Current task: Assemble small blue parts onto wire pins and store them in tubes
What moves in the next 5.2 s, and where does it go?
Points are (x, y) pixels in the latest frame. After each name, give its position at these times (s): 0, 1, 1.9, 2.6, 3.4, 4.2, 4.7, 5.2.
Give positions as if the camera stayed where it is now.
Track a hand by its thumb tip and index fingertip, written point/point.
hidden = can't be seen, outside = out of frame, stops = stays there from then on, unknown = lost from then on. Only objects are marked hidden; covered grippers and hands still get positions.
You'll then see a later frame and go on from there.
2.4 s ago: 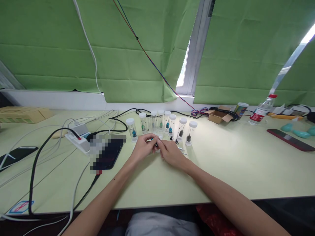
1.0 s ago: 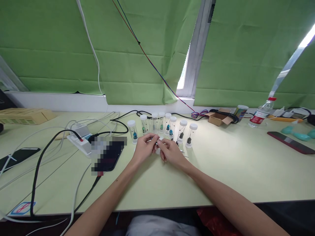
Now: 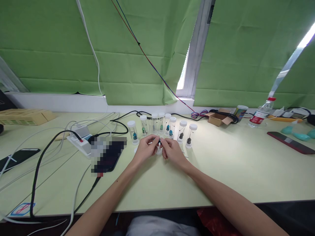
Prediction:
right hand: (161, 139)/(162, 149) (159, 140)/(163, 151) (160, 141)/(161, 153) (158, 141)/(161, 150) (158, 143)/(160, 155) (158, 143)/(160, 160) (158, 143)/(159, 157) (158, 142)/(160, 156)

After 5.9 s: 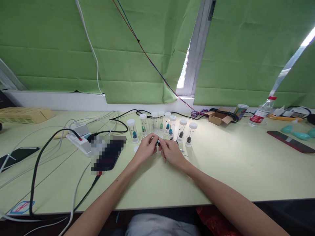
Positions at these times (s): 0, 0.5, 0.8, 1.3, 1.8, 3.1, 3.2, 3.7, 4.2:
right hand: (160, 138)/(161, 153) (157, 143)/(159, 146) (159, 140)/(161, 150) (157, 142)/(160, 147) (157, 143)/(159, 146) (157, 144)/(158, 145) (156, 145)/(158, 144) (158, 142)/(159, 148) (157, 144)/(160, 149)

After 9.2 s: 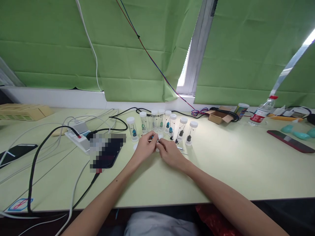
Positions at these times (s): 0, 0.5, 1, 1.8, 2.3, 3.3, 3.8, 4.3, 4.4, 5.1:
right hand: (158, 144)/(161, 151) (160, 138)/(161, 153) (159, 139)/(162, 148) (160, 138)/(162, 147) (159, 139)/(164, 148) (157, 143)/(159, 142) (160, 138)/(163, 150) (158, 141)/(159, 146) (158, 140)/(160, 149) (158, 141)/(159, 145)

